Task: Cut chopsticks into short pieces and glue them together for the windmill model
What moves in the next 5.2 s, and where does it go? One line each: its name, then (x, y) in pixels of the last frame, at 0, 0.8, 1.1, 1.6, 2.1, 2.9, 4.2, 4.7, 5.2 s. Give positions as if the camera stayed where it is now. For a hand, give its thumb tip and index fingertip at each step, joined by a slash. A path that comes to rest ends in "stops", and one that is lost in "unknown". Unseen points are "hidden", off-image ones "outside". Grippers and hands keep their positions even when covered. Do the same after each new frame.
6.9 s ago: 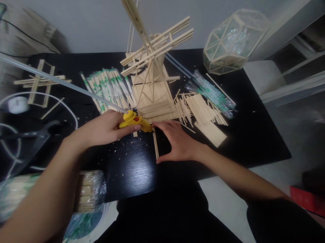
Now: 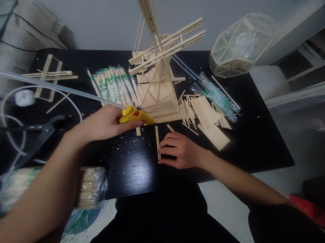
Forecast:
pair of short chopstick pieces: (158, 142) (158, 143) (158, 143) (158, 143) (158, 143) (159, 145) (177, 142) (176, 143) (172, 142)
short chopstick piece: (171, 128) (171, 128) (171, 128) (177, 137) hidden hidden (172, 141) (170, 142) (169, 142)
left hand: (139, 124)/(134, 125) (138, 119)/(129, 120) (138, 120)/(131, 122) (138, 118)/(130, 120) (138, 117)/(130, 121) (138, 117)/(130, 121) (135, 117)/(129, 120) stops
right hand: (158, 163)/(158, 156) (180, 129)/(172, 125) (184, 124)/(176, 119) (169, 132)/(164, 132) (160, 165)/(154, 129) (160, 162)/(154, 132) (178, 156)/(174, 128) (174, 157)/(174, 126) (171, 158)/(172, 126)

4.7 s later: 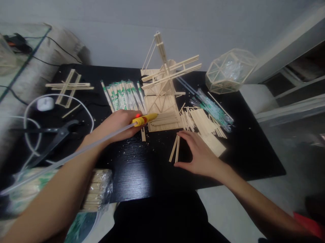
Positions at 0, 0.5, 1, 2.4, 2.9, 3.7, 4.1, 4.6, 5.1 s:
yellow hot glue gun: (145, 119) (145, 119) (145, 121) (151, 139) (150, 136) (151, 135) (151, 137) stops
pair of short chopstick pieces: (178, 149) (175, 149) (170, 148) (171, 148) (172, 153) (177, 146) stops
short chopstick piece: (173, 148) (172, 147) (167, 147) (171, 134) stops
left hand: (143, 124)/(137, 127) (142, 124)/(137, 126) (143, 125)/(137, 126) (153, 147)/(149, 147) (153, 144)/(148, 143) (154, 142)/(148, 143) (154, 144)/(146, 144) (154, 144)/(147, 144) (156, 144)/(149, 144)
right hand: (176, 162)/(177, 133) (173, 164)/(174, 134) (168, 162)/(168, 132) (168, 165)/(170, 131) (174, 155)/(170, 149) (184, 147)/(181, 146) stops

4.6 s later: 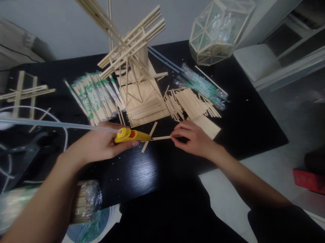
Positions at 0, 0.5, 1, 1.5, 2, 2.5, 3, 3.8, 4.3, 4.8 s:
yellow hot glue gun: (132, 136) (135, 135) (141, 136) (145, 136) (146, 136) (152, 137) (152, 136) (146, 135) (128, 131) (81, 111)
left hand: (136, 142)/(129, 143) (138, 142)/(131, 143) (143, 142)/(136, 144) (147, 142)/(141, 145) (149, 142)/(142, 145) (155, 143)/(145, 145) (155, 143)/(147, 144) (149, 142)/(143, 144) (131, 139)/(124, 137) (92, 119)/(89, 116)
right hand: (174, 136)/(172, 139) (173, 136)/(171, 139) (172, 137)/(169, 140) (171, 137)/(169, 139) (176, 137)/(170, 133) (175, 137)/(170, 133) (174, 138)/(169, 132) (174, 138)/(169, 133) (176, 137)/(171, 132) (168, 140)/(163, 135)

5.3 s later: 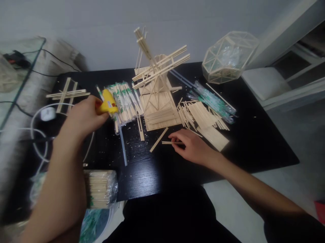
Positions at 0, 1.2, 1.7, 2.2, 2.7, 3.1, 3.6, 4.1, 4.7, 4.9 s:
yellow hot glue gun: (108, 103) (113, 111) stops
short chopstick piece: (159, 140) (164, 132) stops
left hand: (108, 112)/(101, 105) (162, 142)/(161, 145) stops

